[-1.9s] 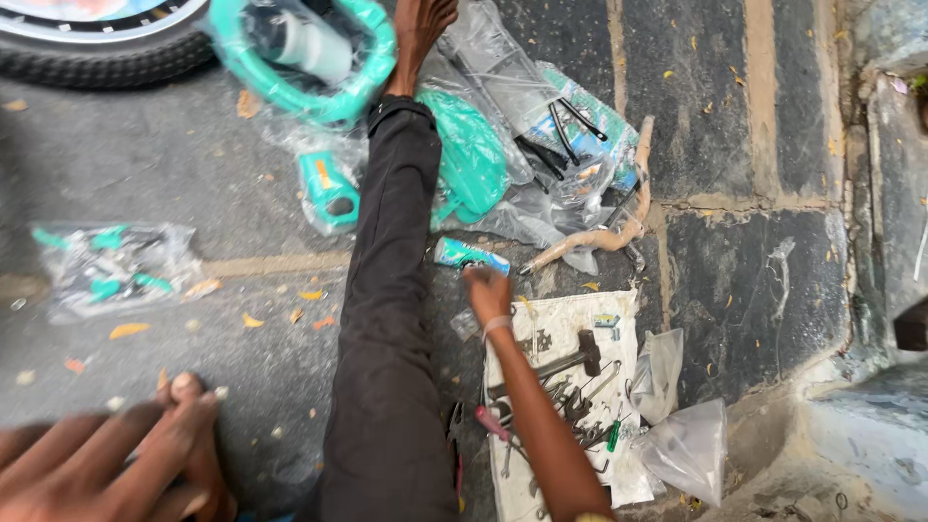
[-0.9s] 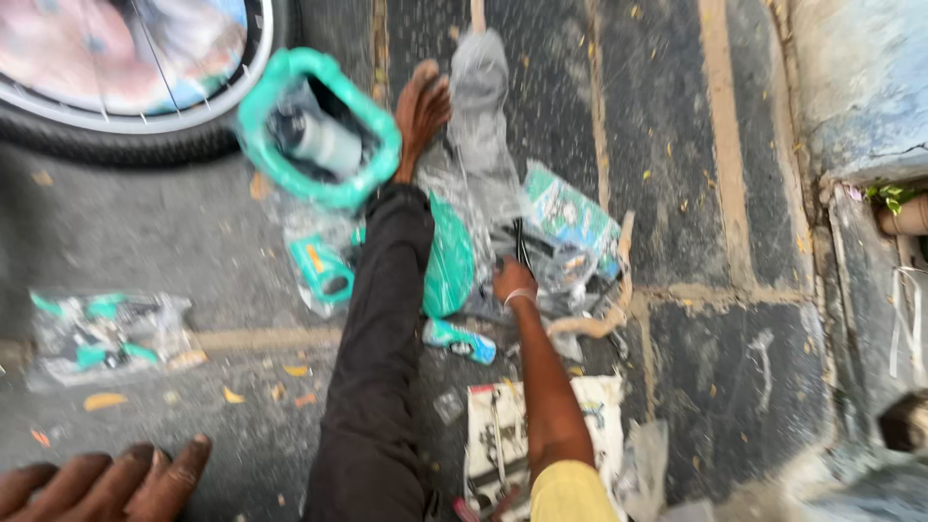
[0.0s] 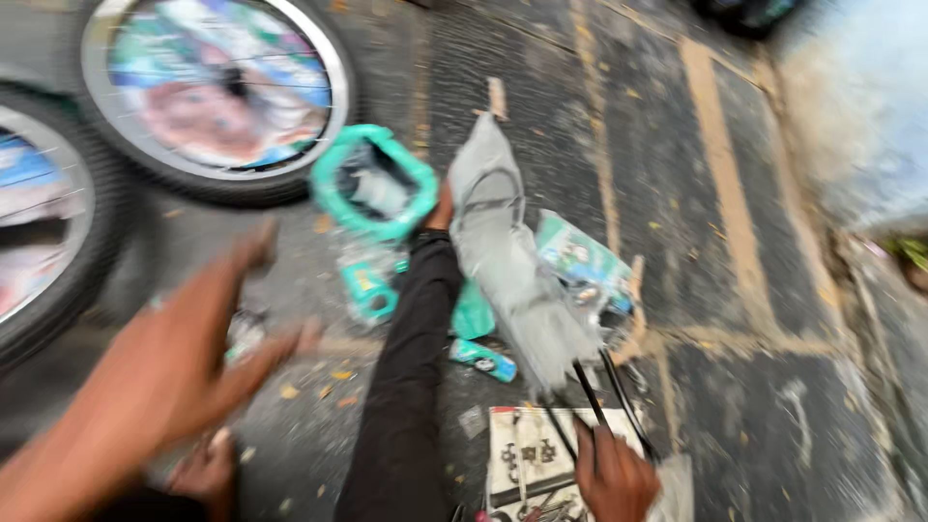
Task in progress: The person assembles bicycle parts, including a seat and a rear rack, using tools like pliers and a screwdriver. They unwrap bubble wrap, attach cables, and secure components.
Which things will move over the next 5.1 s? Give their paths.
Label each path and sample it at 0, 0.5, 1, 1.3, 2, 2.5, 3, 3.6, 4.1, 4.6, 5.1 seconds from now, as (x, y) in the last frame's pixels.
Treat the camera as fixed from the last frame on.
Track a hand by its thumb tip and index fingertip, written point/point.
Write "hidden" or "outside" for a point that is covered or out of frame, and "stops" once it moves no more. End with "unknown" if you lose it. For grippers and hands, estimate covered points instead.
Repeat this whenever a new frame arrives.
black metal rear rack: (539, 312) (404, 367) (387, 404) (371, 353) (208, 377) (257, 488) (260, 469) (260, 441) (235, 479) (306, 428) (283, 317)
long clear plastic sleeve: (515, 261) (178, 238) hidden hidden hidden hidden hidden hidden hidden hidden hidden
left hand: (292, 335)/(250, 232) (82, 210)/(66, 210) (117, 354)/(59, 349) (229, 355)/(187, 343) (166, 369)/(220, 390) (145, 483)/outside (106, 493)/(234, 486) (136, 441)/(241, 454) (149, 496)/outside (196, 492)/(247, 474) (165, 271)/(194, 298)
right hand: (579, 430)/(596, 421) (527, 469)/(544, 453) outside (466, 518)/outside (398, 507)/(337, 492) (436, 510)/(358, 492) (426, 514)/(358, 476) (435, 446)/(364, 439) (425, 455)/(386, 492) (409, 477)/(384, 441) (321, 348)/(340, 336)

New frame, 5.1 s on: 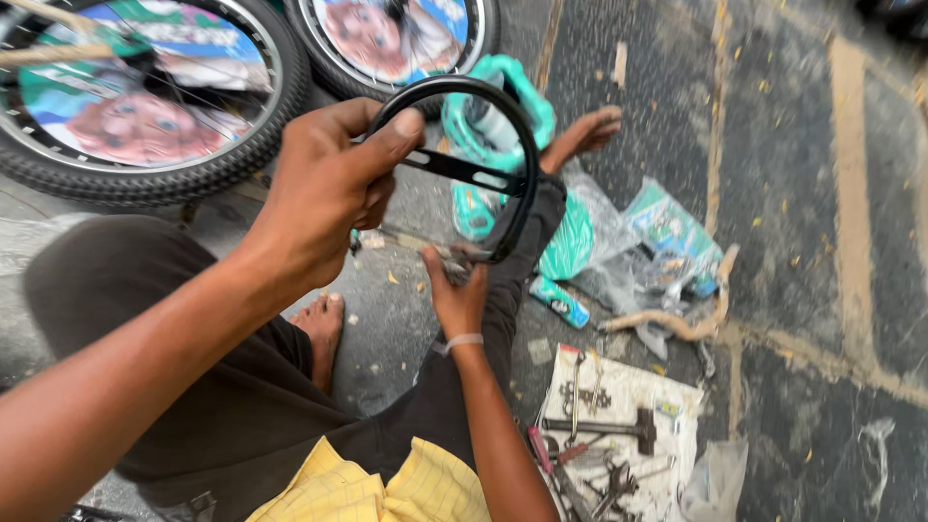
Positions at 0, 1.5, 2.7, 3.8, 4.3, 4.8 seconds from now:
black metal rear rack: (442, 203) (361, 249) (381, 245) stops
bubble-wrapped seat pad: (673, 232) (713, 217) (481, 406) (472, 399) stops
left hand: (410, 129)/(407, 161) (364, 360)/(357, 338) (491, 350)/(481, 324) (485, 332)/(494, 310) stops
right hand: (434, 257)/(447, 254) (725, 231)/(718, 229) (510, 409)/(521, 374) (510, 342)/(501, 330) (510, 349)/(498, 335) (514, 330)/(500, 322)

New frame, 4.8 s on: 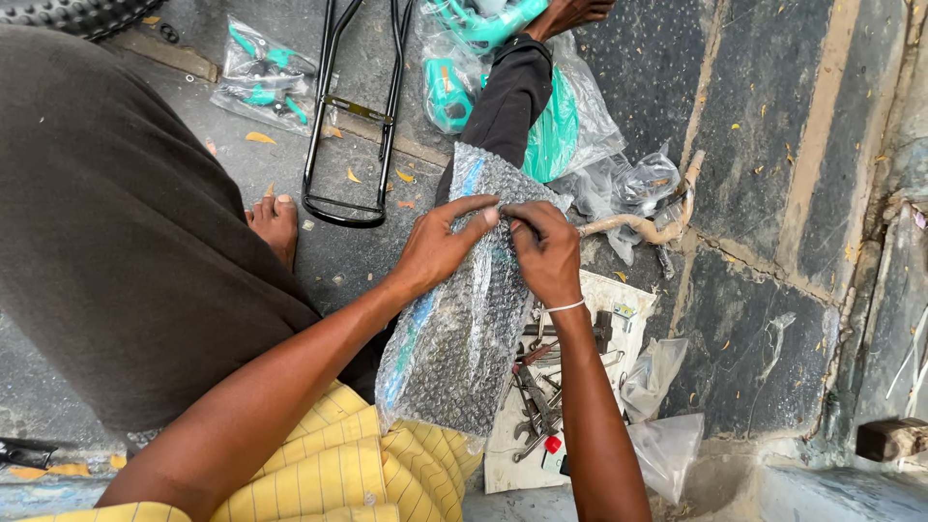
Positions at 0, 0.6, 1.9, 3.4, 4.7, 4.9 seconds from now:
left hand: (488, 219)/(495, 200) (482, 227)/(492, 193) (493, 267)/(496, 194) (527, 240)/(480, 207) (502, 230)/(494, 205) (499, 236)/(500, 199)
right hand: (518, 226)/(505, 216) (522, 228)/(500, 209) (502, 226)/(491, 212) (535, 250)/(536, 248) (580, 228)/(575, 223) (541, 238)/(545, 234)

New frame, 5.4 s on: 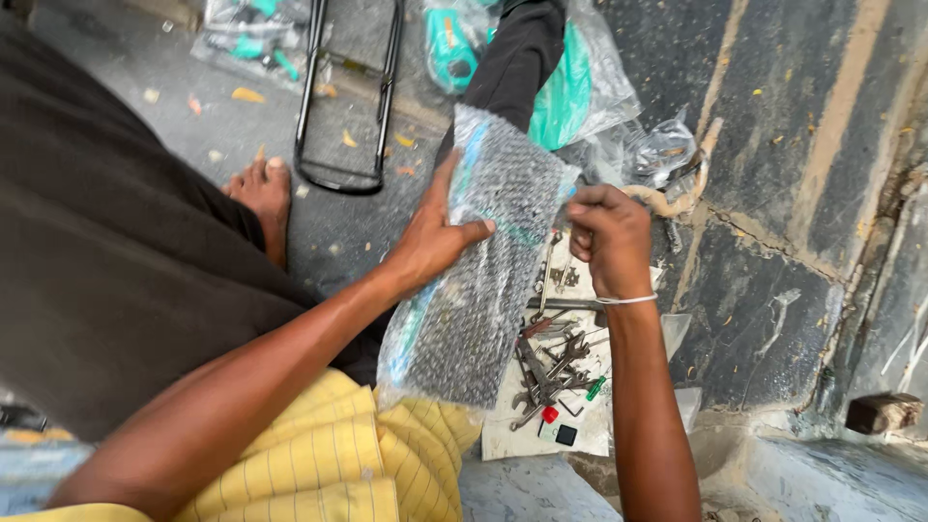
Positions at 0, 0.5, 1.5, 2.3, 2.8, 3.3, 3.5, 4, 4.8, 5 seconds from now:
left hand: (490, 228)/(458, 157) (451, 336)/(448, 233) (455, 291)/(461, 247) (453, 314)/(466, 268) (449, 294)/(465, 271) (456, 306)/(462, 275) (448, 309)/(461, 274) (458, 306)/(462, 275) (450, 316)/(452, 305) (454, 318)/(456, 299)
right hand: (568, 215)/(567, 209) (467, 308)/(473, 290) (474, 313)/(479, 313) (472, 315)/(474, 320) (471, 311)/(470, 315) (472, 317)/(475, 320) (479, 313)/(476, 304) (476, 322)/(468, 293) (479, 348)/(465, 312) (481, 333)/(471, 303)

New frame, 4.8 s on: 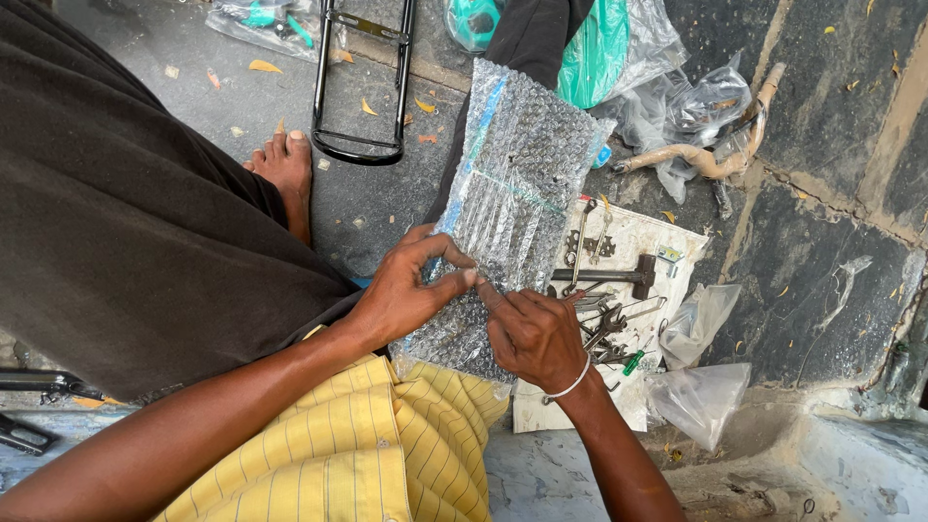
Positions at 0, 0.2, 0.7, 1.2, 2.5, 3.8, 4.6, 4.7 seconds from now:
left hand: (467, 282)/(469, 271) (470, 284)/(472, 264) (471, 281)/(477, 247) (452, 277)/(474, 250) (471, 303)/(478, 249) (469, 302)/(480, 249) (514, 275)/(468, 247) (520, 291)/(470, 244)
right hand: (498, 314)/(482, 278) (500, 299)/(489, 268) (497, 315)/(482, 276) (498, 304)/(482, 275) (484, 286)/(485, 262) (489, 282)/(488, 266) (514, 299)/(521, 297) (515, 298)/(522, 297)

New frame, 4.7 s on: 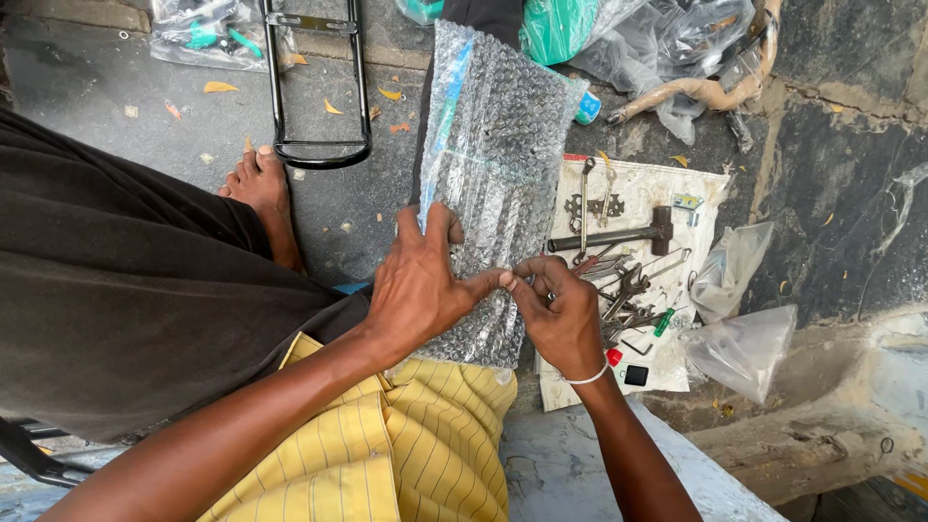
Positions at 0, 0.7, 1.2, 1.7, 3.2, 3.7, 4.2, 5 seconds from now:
black metal rear rack: (313, 46) (313, 46) (313, 46) (313, 46) (313, 46) (313, 46) outside (414, 95)
bubble-wrapped seat pad: (486, 197) (486, 193) (486, 187) (480, 195) outside outside outside outside
left hand: (507, 272)/(450, 232) (483, 267)/(453, 230) (479, 259)/(450, 228) (497, 84)/(459, 103) (213, 44)/(150, 1) outside outside outside
right hand: (511, 280)/(519, 277) (520, 263)/(528, 260) (506, 270)/(522, 263) (502, 262)/(525, 265) (403, 128)/(396, 120) (500, 98)/(485, 119) (430, 84)/(423, 70) outside

